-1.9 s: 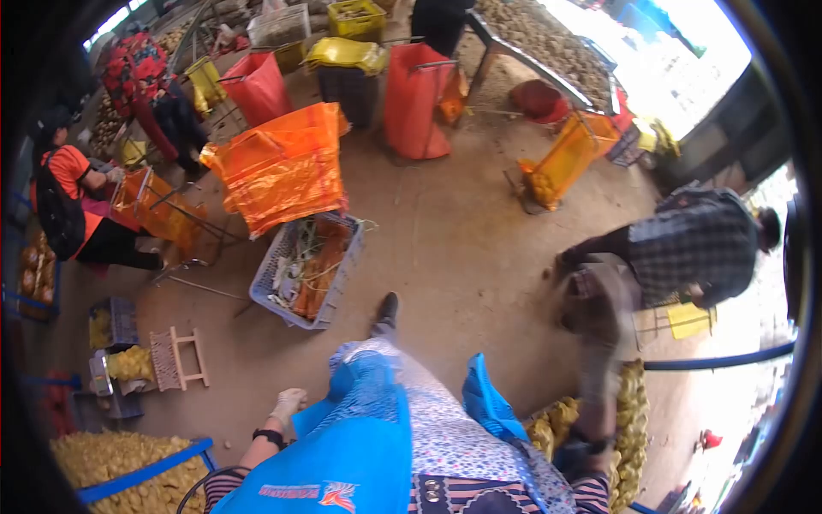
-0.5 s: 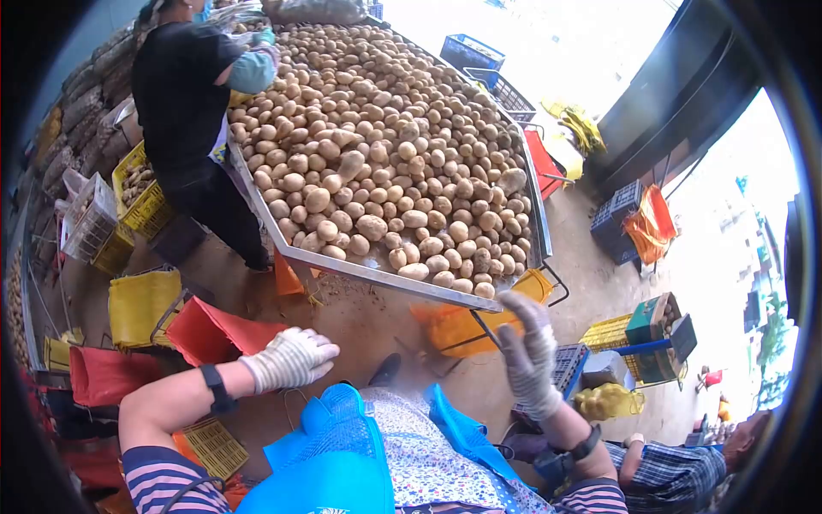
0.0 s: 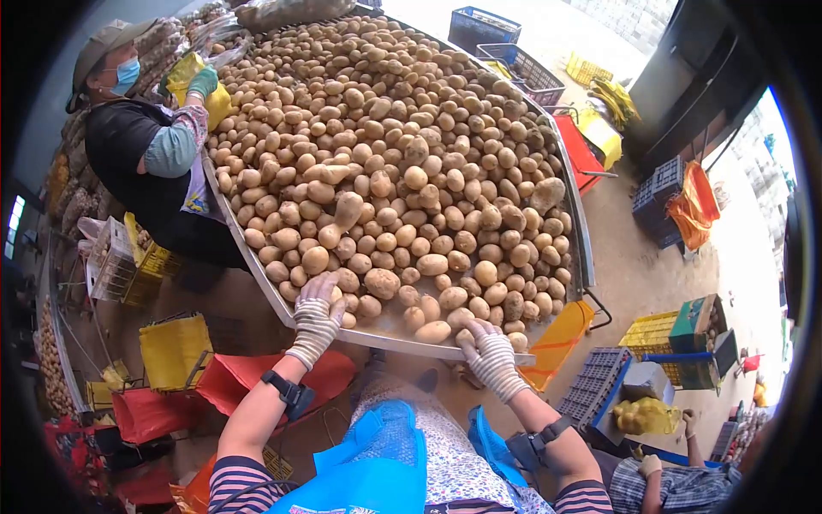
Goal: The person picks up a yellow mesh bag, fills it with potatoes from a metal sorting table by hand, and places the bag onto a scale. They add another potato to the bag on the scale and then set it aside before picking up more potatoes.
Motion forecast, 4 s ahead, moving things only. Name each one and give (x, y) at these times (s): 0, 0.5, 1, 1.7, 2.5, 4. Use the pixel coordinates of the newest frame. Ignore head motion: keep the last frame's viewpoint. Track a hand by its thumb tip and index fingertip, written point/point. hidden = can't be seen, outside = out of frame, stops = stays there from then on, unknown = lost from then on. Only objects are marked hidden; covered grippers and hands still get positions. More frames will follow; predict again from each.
yellow mesh bag: (176, 351) (176, 351) (176, 351) (172, 357) (166, 355) (301, 410)
left hand: (341, 303)/(335, 276) (252, 259)/(241, 246) (225, 441)/(223, 443) (155, 381)/(160, 382) (174, 375)/(167, 362) (316, 452)/(320, 440)
right hand: (463, 343)/(466, 325) (316, 328)/(306, 291) (329, 336)/(315, 297) (246, 403)/(240, 386) (156, 363)/(157, 350) (328, 454)/(328, 443)

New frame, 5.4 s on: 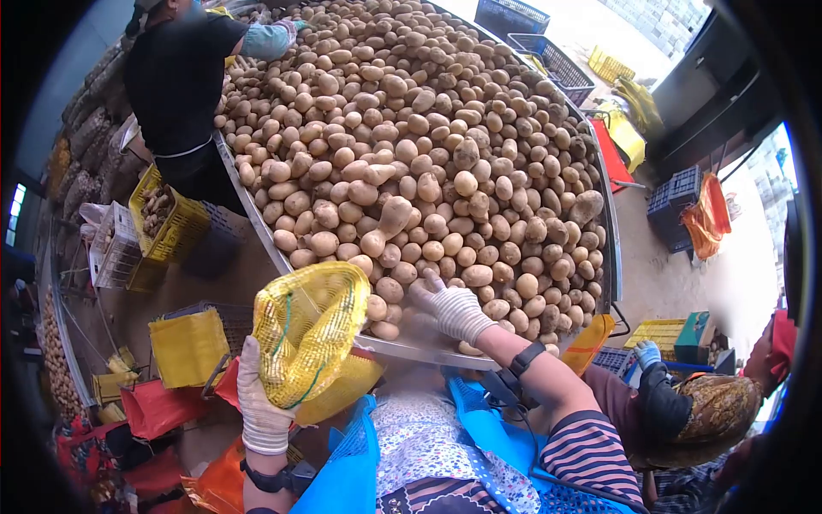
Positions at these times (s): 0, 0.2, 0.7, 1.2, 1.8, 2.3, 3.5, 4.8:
yellow mesh bag: (315, 337) (346, 303) (394, 288) (435, 302) (418, 266) (430, 266) (404, 318) (379, 300)
left hand: (249, 341)/(279, 323) (279, 313)/(307, 291) (346, 274)/(365, 256) (403, 268)/(425, 268) (387, 218)/(414, 234) (388, 206)/(426, 212) (375, 281)/(395, 268) (325, 272)/(349, 272)
right hand: (422, 313)/(418, 287) (429, 313)/(409, 292) (477, 253)/(447, 212) (467, 301)/(465, 291) (469, 213)/(472, 184) (458, 280)/(457, 272) (476, 183)/(477, 187) (417, 221)/(423, 196)

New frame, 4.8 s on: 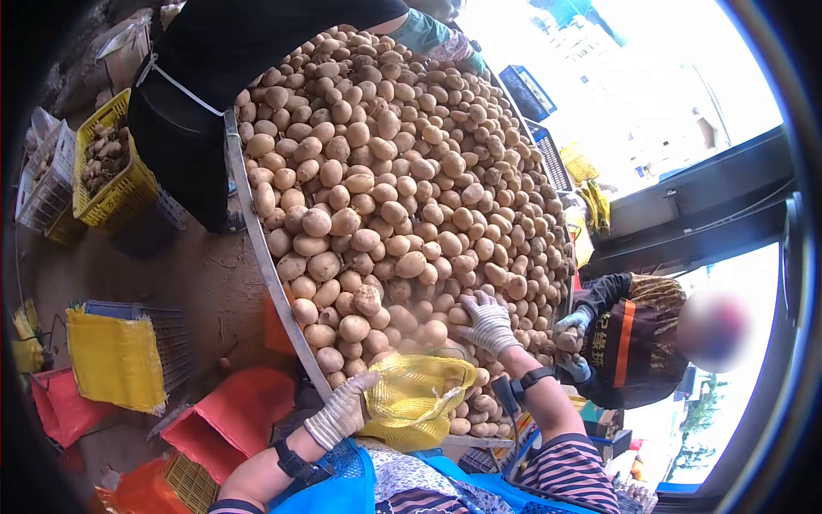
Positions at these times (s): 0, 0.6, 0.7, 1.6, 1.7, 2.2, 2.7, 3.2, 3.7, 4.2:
yellow mesh bag: (414, 398) (419, 403) (422, 407) (434, 398) stops
handful of potatoes: hidden hidden hidden (445, 291) (450, 291) (402, 285) (234, 490) hidden hidden hidden
left hand: (378, 374)/(394, 372) (404, 390)/(408, 381) (413, 388)/(413, 376) (431, 280)/(432, 274) (431, 278)/(427, 275) (403, 281)/(399, 266) (225, 485)/(228, 474) (324, 286)/(328, 258) (433, 218)/(434, 208) (446, 243)/(445, 216)
right hand: (450, 326)/(460, 302) (422, 307)/(420, 289) (434, 323)/(430, 308) (456, 300)/(461, 291) (458, 300)/(463, 292) (428, 293)/(434, 279) (250, 500)/(236, 464) (396, 258)/(392, 236) (402, 272)/(402, 255) (431, 303)/(433, 278)

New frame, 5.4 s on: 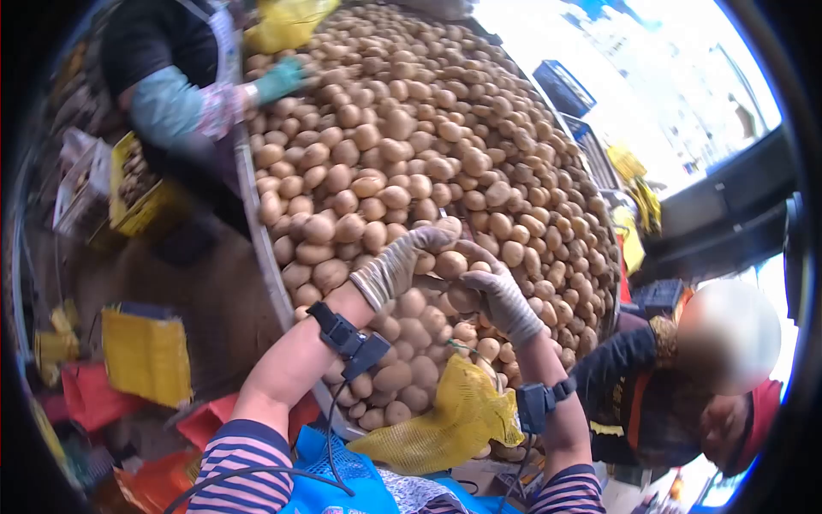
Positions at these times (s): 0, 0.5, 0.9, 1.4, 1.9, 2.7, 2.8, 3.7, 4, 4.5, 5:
handful of potatoes: (450, 263) (232, 489) hidden hidden hidden hidden hidden hidden hidden hidden hidden
handful of potatoes: hidden hidden hidden hidden hidden (456, 293) (438, 311) hidden hidden hidden hidden
left hand: (446, 241)/(454, 240) (213, 484)/(221, 475) (206, 418)/(195, 407) (394, 245)/(404, 229) (482, 266)/(499, 254) (451, 267)/(451, 258) (412, 301)/(414, 284) (226, 436)/(224, 426) (370, 321)/(366, 294) (451, 304)/(450, 279) (460, 232)/(463, 246)
right hand: (460, 286)/(453, 254) (235, 499)/(228, 461) (394, 318)/(398, 294) (448, 305)/(448, 274) (456, 323)/(456, 297) (462, 320)/(464, 297) (460, 330)/(461, 305) (468, 294)/(472, 284) (473, 291)/(470, 278) (471, 252)/(476, 237) (459, 246)/(459, 236)

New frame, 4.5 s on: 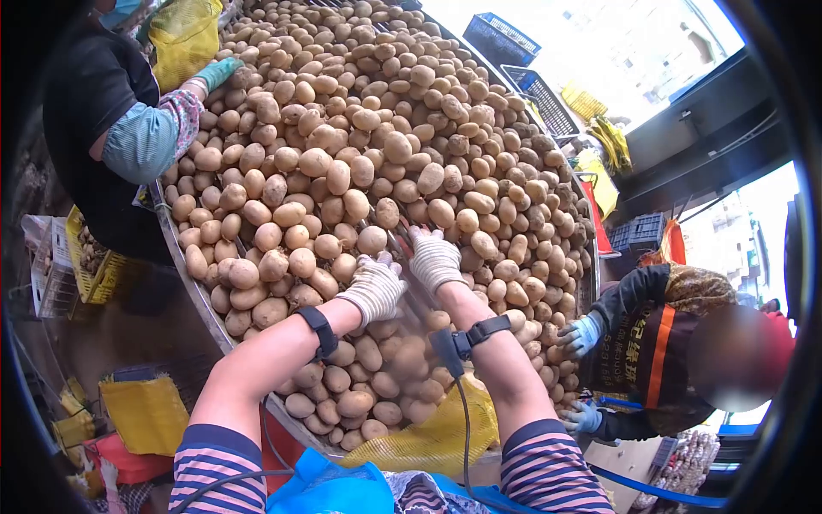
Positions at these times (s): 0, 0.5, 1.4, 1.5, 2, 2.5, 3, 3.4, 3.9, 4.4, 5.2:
handful of potatoes: hidden (383, 263) (377, 272) (350, 321) outside hidden hidden hidden hidden hidden hidden
handful of potatoes: hidden hidden hidden hidden hidden hidden hidden hidden (283, 439) (250, 496) hidden
left hand: (400, 314)/(395, 286) (375, 251)/(389, 259) (360, 246)/(375, 245) (335, 315)/(346, 281) outside/(247, 511) (243, 431)/(225, 417) (356, 277)/(378, 263) (344, 272)/(354, 255) (247, 426)/(249, 395) (237, 503)/(244, 492) (383, 284)/(400, 252)
right hand: (413, 250)/(416, 232) (394, 251)/(395, 236) (388, 278)/(376, 235) (366, 334)/(351, 271) outside (361, 351)/(347, 335) (383, 263)/(388, 245) (378, 247)/(374, 235) (296, 438)/(294, 417) outside/(249, 494) (438, 334)/(435, 316)

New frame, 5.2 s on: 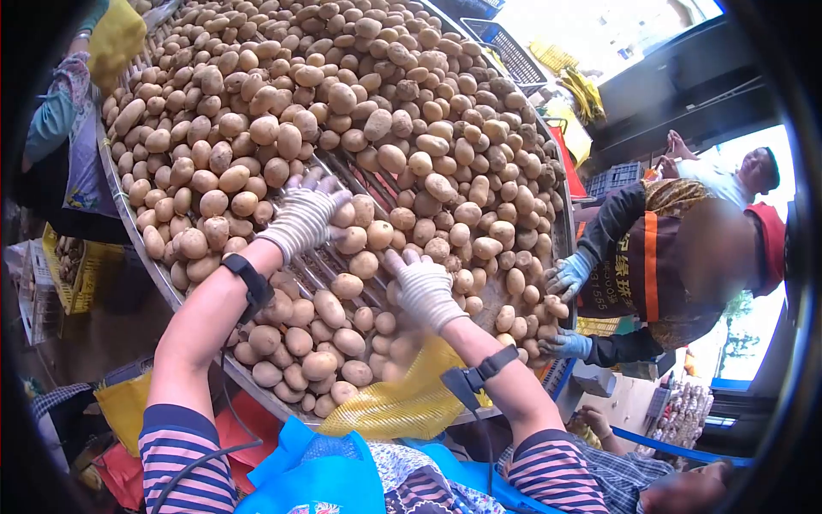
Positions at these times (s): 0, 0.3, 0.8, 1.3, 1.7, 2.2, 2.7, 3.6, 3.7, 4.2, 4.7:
pair of small potatoes: hidden hidden (397, 229) (307, 291) (287, 338) (264, 486) outside hidden hidden hidden hidden
brown potato: hidden hidden hidden hidden hidden (353, 400) (219, 509) hidden hidden hidden hidden
left hand: (335, 236)/(349, 200) (371, 228)/(378, 215) (399, 235)/(401, 227) (291, 268)/(312, 263) (265, 318)/(291, 304) (247, 487)/(244, 469) outside/(230, 507) outside/(214, 511) (204, 513)/(211, 504) (286, 451)/(257, 433) (356, 371)/(339, 356)
right hand: (399, 283)/(394, 265) (397, 298)/(403, 281) (445, 295)/(448, 266) (415, 290)/(416, 266) (390, 314)/(395, 283) (354, 415)/(337, 374) outside/(222, 508) outside outside (304, 402)/(290, 390) (411, 328)/(406, 300)

